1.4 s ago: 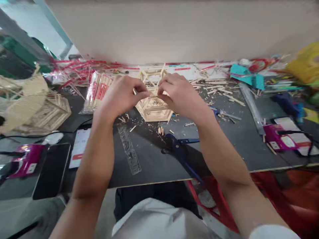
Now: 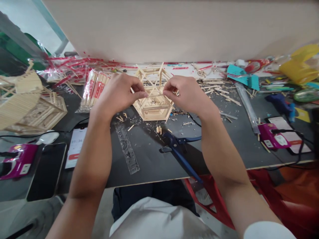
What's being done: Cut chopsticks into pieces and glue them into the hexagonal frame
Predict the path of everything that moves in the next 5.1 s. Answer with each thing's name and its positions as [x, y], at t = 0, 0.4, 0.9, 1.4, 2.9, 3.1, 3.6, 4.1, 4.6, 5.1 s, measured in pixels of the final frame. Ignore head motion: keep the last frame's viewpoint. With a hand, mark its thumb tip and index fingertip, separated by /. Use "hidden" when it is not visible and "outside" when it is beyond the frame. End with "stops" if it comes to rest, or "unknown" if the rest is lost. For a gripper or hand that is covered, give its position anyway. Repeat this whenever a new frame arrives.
hexagonal chopstick frame: [153, 98] [153, 98] [153, 98] [153, 98] [156, 89] [156, 90] [155, 99] stops
left hand: [147, 94]/[144, 94] [145, 93]/[144, 95] [146, 95]/[144, 95] [146, 94]/[143, 94] [137, 106]/[130, 90] [135, 97]/[128, 86] [129, 91]/[125, 86] [131, 127]/[131, 126] [131, 127]/[133, 128] [140, 128]/[140, 128]
right hand: [164, 93]/[164, 96] [164, 92]/[163, 95] [164, 94]/[164, 95] [164, 91]/[162, 93] [180, 101]/[180, 88] [177, 101]/[177, 91] [176, 108]/[175, 104] [170, 131]/[169, 130] [184, 111]/[182, 111] [176, 103]/[177, 103]

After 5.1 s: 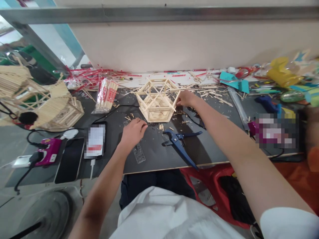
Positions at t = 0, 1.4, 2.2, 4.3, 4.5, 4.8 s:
plastic bag of chopsticks: [106, 96] hidden [152, 128] hidden hidden [106, 98]
small bunch of chopsticks: hidden hidden hidden [199, 133] [195, 133] [184, 139]
right hand: [176, 105]/[177, 104] [193, 122]/[190, 119] [178, 130]/[183, 122] [222, 134]/[221, 133] [220, 135]/[220, 134] [206, 136]/[204, 135]

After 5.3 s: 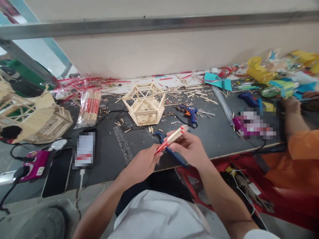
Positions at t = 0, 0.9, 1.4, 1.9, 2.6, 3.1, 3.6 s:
small bunch of chopsticks: [169, 140] [162, 139] [168, 148] [175, 143] [143, 129] [152, 134] [130, 144]
wrapped chopstick pair: hidden hidden [148, 135] [131, 121] [112, 104] stops
wrapped chopstick pair: hidden hidden [151, 135] [136, 122] [118, 105] stops
left hand: [161, 152]/[161, 156] [156, 152]/[156, 157] [147, 149]/[147, 152] unknown
right hand: [171, 143]/[170, 134] [159, 146]/[161, 143] [170, 138]/[169, 142] [173, 140]/[171, 141] [144, 135]/[144, 140] [149, 142]/[144, 149] [134, 151]/[133, 154]

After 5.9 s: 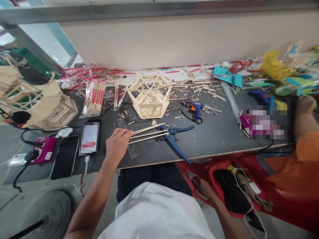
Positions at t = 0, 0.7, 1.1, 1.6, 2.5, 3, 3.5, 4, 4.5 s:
single bare chopstick: hidden [155, 105] [152, 88] [151, 93] stops
left hand: [132, 134]/[133, 133] [147, 114]/[148, 113] [144, 86]/[143, 87] [144, 93]/[144, 93] [145, 93]/[144, 96] stops
right hand: [192, 176]/[190, 181] [170, 113]/[164, 108] [164, 91]/[163, 92] [160, 93]/[160, 95] [161, 93]/[160, 96] [159, 94]/[158, 98] stops

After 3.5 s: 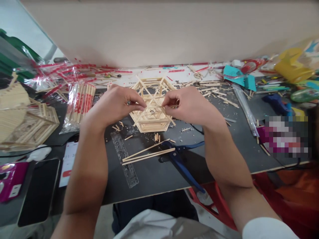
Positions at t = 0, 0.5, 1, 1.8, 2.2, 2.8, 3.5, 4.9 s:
single bare chopstick: [155, 107] [154, 107] [154, 107] [156, 105] [168, 121] [162, 157] [175, 146] [180, 140]
blue-handled cutters: [177, 155] [177, 155] [177, 155] [177, 155] [177, 155] [177, 155] [177, 151] [169, 155]
left hand: [146, 106]/[146, 109] [146, 107]/[147, 110] [146, 107]/[146, 109] [148, 106]/[151, 104] [156, 126]/[158, 125] [149, 162]/[155, 158] [147, 156]/[151, 154] [150, 155]/[153, 150]
right hand: [168, 109]/[164, 111] [167, 109]/[165, 111] [165, 109]/[164, 112] [169, 107]/[164, 109] [177, 127]/[167, 128] [169, 164]/[160, 165] [180, 171]/[182, 152] [176, 176]/[167, 165]

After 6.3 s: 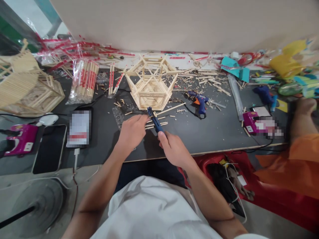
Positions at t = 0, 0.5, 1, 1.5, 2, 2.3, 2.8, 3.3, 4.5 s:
single bare chopstick: [167, 110] [167, 111] [165, 109] [167, 107] [168, 105] [174, 110] [185, 119] stops
blue-handled cutters: [158, 126] [156, 128] [155, 127] [158, 123] [156, 121] [154, 118] [156, 132] [159, 132] [159, 132]
left hand: [145, 119]/[147, 121] [142, 122]/[145, 125] [140, 123]/[145, 125] [145, 118]/[148, 122] [145, 117]/[148, 119] [143, 118]/[147, 120] [139, 102]/[140, 101] [156, 79]/[156, 82] [147, 80]/[147, 83]
right hand: [159, 132]/[159, 143] [157, 134]/[160, 144] [156, 133]/[160, 142] [159, 130]/[159, 136] [158, 121]/[159, 135] [157, 123]/[159, 134] [153, 136]/[167, 128] [173, 103]/[170, 106] [159, 81]/[158, 85]

